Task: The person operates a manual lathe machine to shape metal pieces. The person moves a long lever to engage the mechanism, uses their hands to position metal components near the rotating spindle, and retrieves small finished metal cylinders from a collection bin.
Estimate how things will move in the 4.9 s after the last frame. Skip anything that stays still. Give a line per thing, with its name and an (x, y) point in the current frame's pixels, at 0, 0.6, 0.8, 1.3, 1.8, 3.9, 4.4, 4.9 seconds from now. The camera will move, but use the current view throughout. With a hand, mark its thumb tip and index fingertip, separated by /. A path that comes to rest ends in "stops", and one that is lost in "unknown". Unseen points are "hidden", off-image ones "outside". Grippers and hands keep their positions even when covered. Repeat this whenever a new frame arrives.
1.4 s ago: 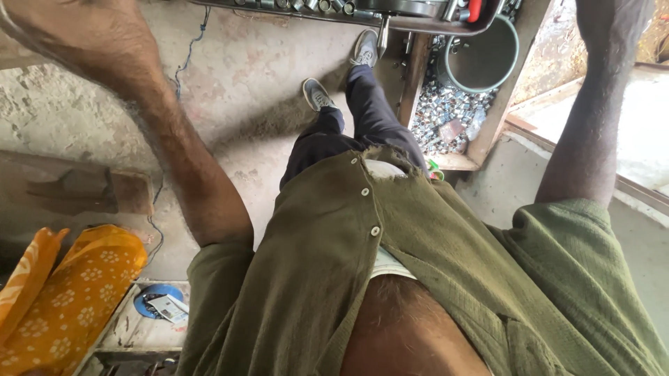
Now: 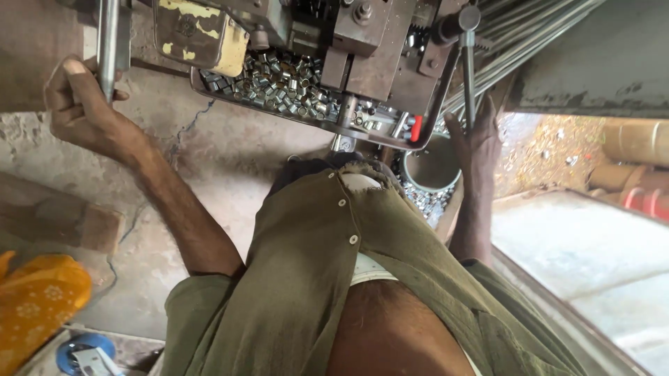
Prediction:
long steel lever with ball end: (108, 44) (77, 22) (77, 22) (77, 22) (77, 22) hidden hidden hidden
steel carriage feed lever with round hub: (469, 73) hidden hidden hidden hidden (487, 88) (495, 90) (496, 89)
left hand: (68, 67)/(79, 60) (281, 98)/(282, 87) (296, 78)/(301, 43) outside outside unknown
right hand: (446, 115)/(490, 96) outside outside outside outside outside outside outside

